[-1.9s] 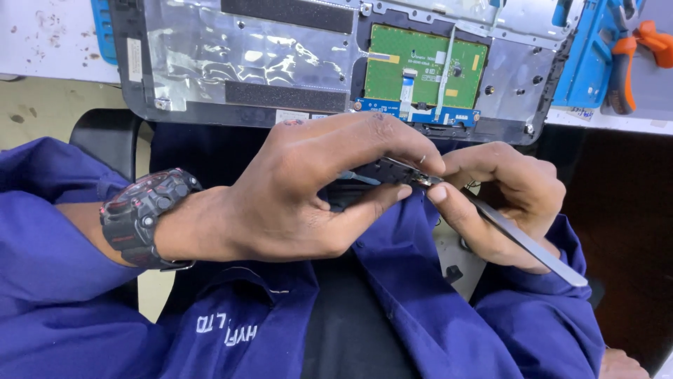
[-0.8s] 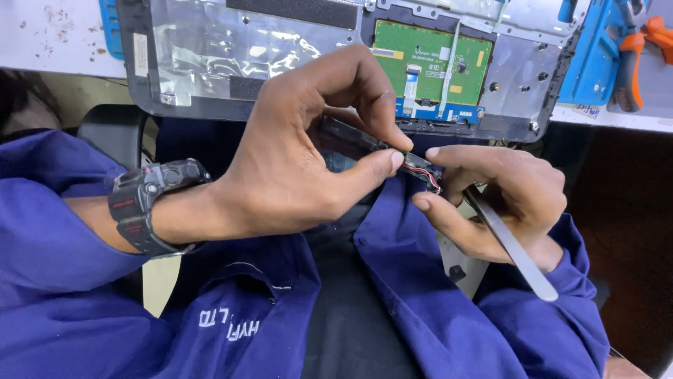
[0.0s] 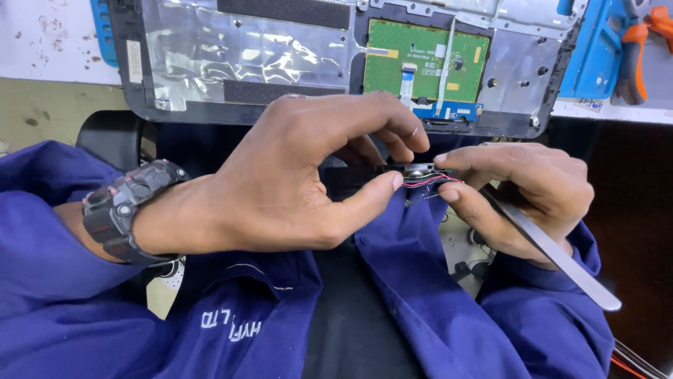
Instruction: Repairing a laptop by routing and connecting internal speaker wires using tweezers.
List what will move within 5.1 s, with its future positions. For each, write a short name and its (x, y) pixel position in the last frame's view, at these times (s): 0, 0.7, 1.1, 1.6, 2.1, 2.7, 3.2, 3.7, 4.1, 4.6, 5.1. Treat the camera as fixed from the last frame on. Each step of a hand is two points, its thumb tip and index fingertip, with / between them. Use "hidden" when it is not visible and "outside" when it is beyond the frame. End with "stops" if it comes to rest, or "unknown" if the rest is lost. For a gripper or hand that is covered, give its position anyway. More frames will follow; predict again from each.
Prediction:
black laptop speaker with wires: (419, 174) (418, 180) (418, 181) (416, 180) (414, 172) (393, 108) (399, 131) (398, 135) (399, 140) (401, 144) (404, 151)
metal tweezers: (536, 236) (536, 219) (534, 219) (534, 219) (554, 217) (583, 188) (557, 239) (530, 250) (513, 234) (519, 235) (500, 245)
left hand: (391, 177)/(419, 154) (389, 183)/(404, 175) (391, 173)/(411, 178) (389, 176)/(406, 174) (379, 175)/(402, 176) (386, 139)/(422, 73) (386, 172)/(422, 88) (378, 170)/(428, 81) (378, 172)/(427, 89) (382, 177)/(440, 96) (383, 173)/(431, 107)
right hand: (437, 184)/(446, 162) (439, 181)/(440, 159) (438, 183)/(439, 163) (439, 186)/(442, 160) (449, 187)/(459, 160) (517, 179)/(479, 176) (579, 273)/(538, 217) (506, 253)/(493, 212) (491, 244)/(481, 197) (485, 232)/(472, 193) (459, 235)/(451, 203)

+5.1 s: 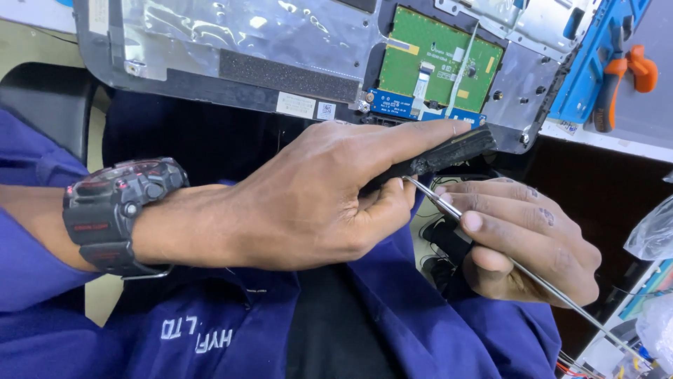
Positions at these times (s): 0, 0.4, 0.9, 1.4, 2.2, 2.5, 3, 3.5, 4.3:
black laptop speaker with wires: (429, 161) (432, 165) (434, 165) (433, 170) (442, 167) (441, 167) (435, 171) (435, 177) (435, 184)
metal tweezers: (523, 268) (527, 267) (534, 262) (544, 258) (544, 254) (545, 252) (544, 250) (542, 245) (527, 273)
left hand: (404, 182)/(465, 117) (403, 187)/(465, 130) (406, 189)/(463, 131) (408, 190)/(462, 135) (406, 193)/(474, 128) (405, 194)/(473, 127) (413, 197)/(473, 135) (412, 200)/(473, 141) (416, 206)/(470, 153)
right hand: (479, 255)/(469, 219) (489, 264)/(477, 225) (490, 254)/(475, 218) (491, 239)/(473, 213) (516, 251)/(491, 213) (518, 249)/(494, 212) (533, 270)/(495, 214) (538, 269)/(490, 214) (503, 284)/(477, 233)

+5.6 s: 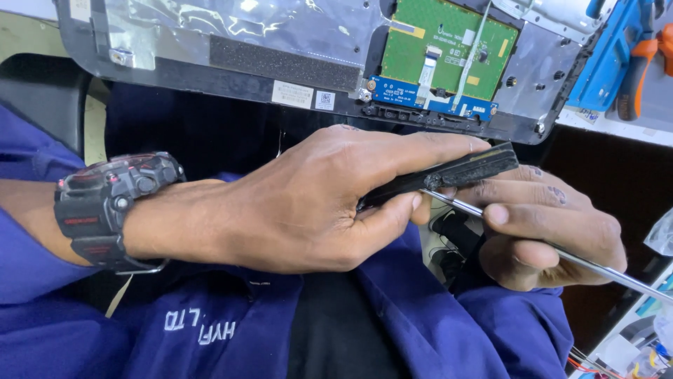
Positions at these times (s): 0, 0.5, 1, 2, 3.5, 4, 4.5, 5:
black laptop speaker with wires: (441, 176) (440, 175) (436, 175) (424, 161) (464, 187) (475, 200) (462, 182) (435, 182)
metal tweezers: (555, 251) (555, 257) (549, 260) (517, 278) (571, 280) (552, 292) (564, 268) (556, 253)
left hand: (414, 200)/(476, 141) (416, 197)/(482, 136) (413, 202)/(478, 136) (393, 187)/(458, 116) (421, 198)/(490, 149) (426, 213)/(490, 176) (417, 207)/(482, 155) (397, 206)/(456, 160)
right hand: (536, 258)/(496, 213) (543, 275)/(507, 217) (524, 273)/(491, 225) (460, 260)/(455, 218) (590, 323)/(545, 247) (573, 345)/(529, 269) (557, 297)/(530, 244) (539, 269)/(517, 225)

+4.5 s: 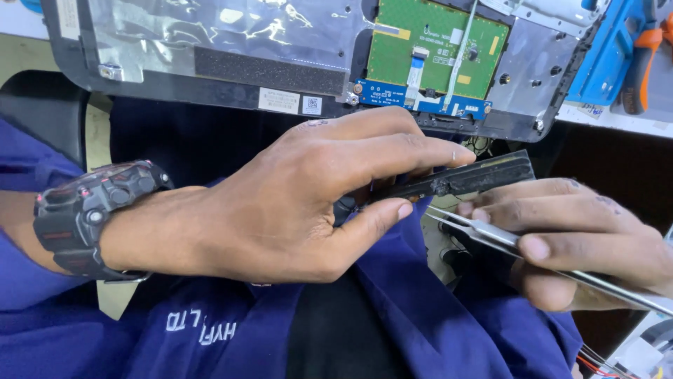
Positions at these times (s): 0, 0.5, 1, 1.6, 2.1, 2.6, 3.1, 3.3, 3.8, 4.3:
black laptop speaker with wires: (448, 182) (422, 182) (417, 183) (414, 180) (402, 165) (402, 160) (452, 184) (453, 191) (445, 184) (449, 190)
metal tweezers: (557, 267) (549, 251) (544, 252) (536, 253) (479, 277) (456, 288) (607, 266) (561, 218) (567, 192) (577, 239)
left hand: (405, 207)/(466, 154) (386, 207)/(443, 160) (389, 211)/(441, 163) (382, 205)/(437, 172) (372, 196)/(405, 170) (373, 193)/(417, 145) (408, 195)/(466, 163) (416, 192)/(472, 168) (421, 207)/(433, 183) (429, 223)/(442, 171)
right hand: (552, 296)/(523, 242) (531, 269)/(510, 224) (527, 272)/(501, 224) (499, 256)/(483, 223) (421, 237)/(426, 217) (411, 249)/(425, 223) (572, 236)/(557, 164) (514, 192)/(505, 147) (512, 183)/(504, 150) (513, 205)/(513, 182)

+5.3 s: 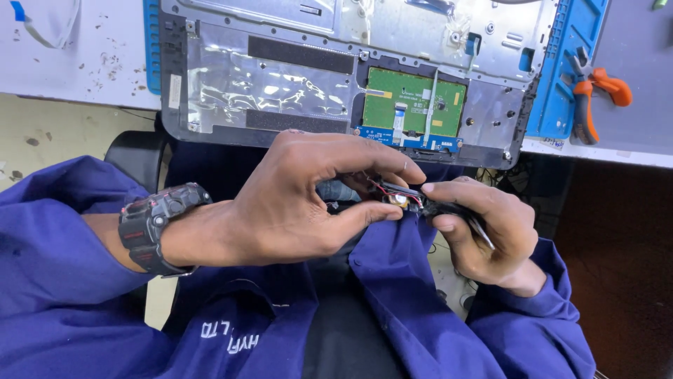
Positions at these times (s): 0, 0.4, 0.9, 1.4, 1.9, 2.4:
metal tweezers: (475, 226) (470, 219) (475, 202) (444, 200) (449, 206) (453, 206)
left hand: (406, 213)/(420, 176) (406, 215)/(419, 174) (410, 195)/(409, 172) (399, 192)/(400, 187) (391, 194)/(406, 194) (407, 193)/(407, 196)
right hand: (440, 225)/(436, 189) (446, 220)/(423, 189) (452, 200)/(423, 184) (413, 210)/(410, 190) (415, 216)/(409, 195) (418, 215)/(411, 195)

